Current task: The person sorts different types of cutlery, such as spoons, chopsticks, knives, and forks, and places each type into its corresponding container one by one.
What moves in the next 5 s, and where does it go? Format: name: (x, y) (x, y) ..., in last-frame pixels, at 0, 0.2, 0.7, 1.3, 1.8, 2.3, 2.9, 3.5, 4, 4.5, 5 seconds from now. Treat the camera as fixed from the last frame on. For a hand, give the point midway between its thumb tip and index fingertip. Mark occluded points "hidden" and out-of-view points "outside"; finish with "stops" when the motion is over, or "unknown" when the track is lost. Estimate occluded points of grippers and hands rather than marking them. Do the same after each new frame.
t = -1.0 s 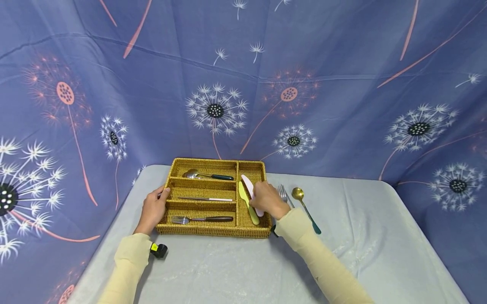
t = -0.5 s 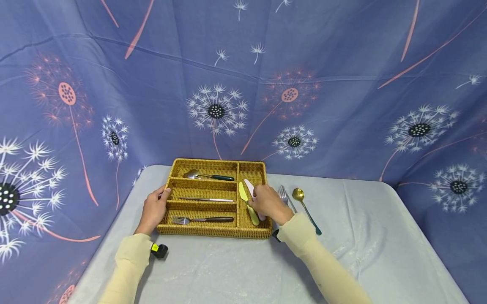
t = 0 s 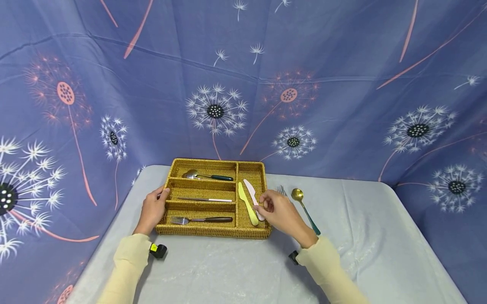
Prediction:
gold spoon with teal handle: (306, 210) (306, 210) (306, 210) (306, 210) (306, 210) (306, 209) (312, 219) (321, 229) (329, 239) (327, 226) (287, 194)
right hand: (262, 209) (276, 216) (303, 229) (317, 213) (314, 214) (315, 219) (322, 229) (330, 239) (340, 250) (338, 236) (299, 200)

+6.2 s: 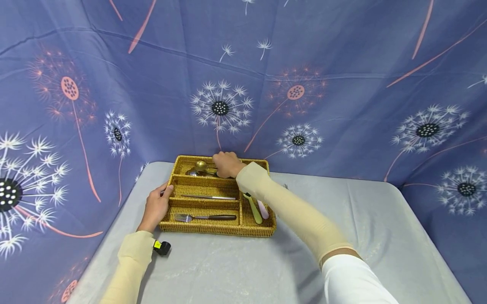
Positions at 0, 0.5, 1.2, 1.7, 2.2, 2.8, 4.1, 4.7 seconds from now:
metal chopstick with pinkish-brown handle: (309, 211) (309, 211) (309, 211) (309, 211) (309, 211) (309, 211) (317, 227) (321, 221)
right hand: (223, 169) (214, 171) (239, 177) (271, 198) (296, 218) (307, 213) (327, 240) (332, 234)

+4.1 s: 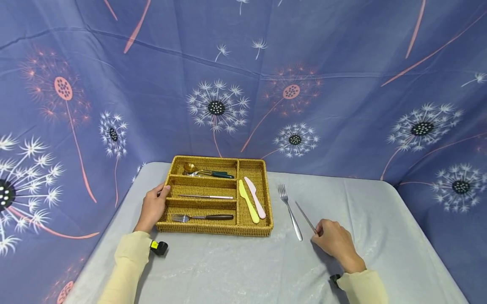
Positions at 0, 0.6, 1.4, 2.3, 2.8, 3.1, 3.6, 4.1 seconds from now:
metal chopstick with pinkish-brown handle: (311, 225) (316, 220) (247, 185) (201, 188) (200, 192) stops
right hand: (323, 238) (328, 233) (262, 192) (218, 186) (214, 189) (218, 190) (240, 203) (282, 229)

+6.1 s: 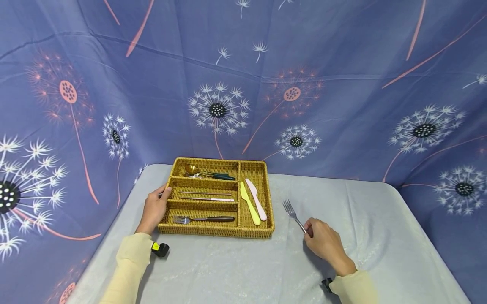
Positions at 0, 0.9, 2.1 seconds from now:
all-silver fork: (303, 228) (267, 216) (195, 219)
right hand: (311, 235) (280, 222) (215, 215)

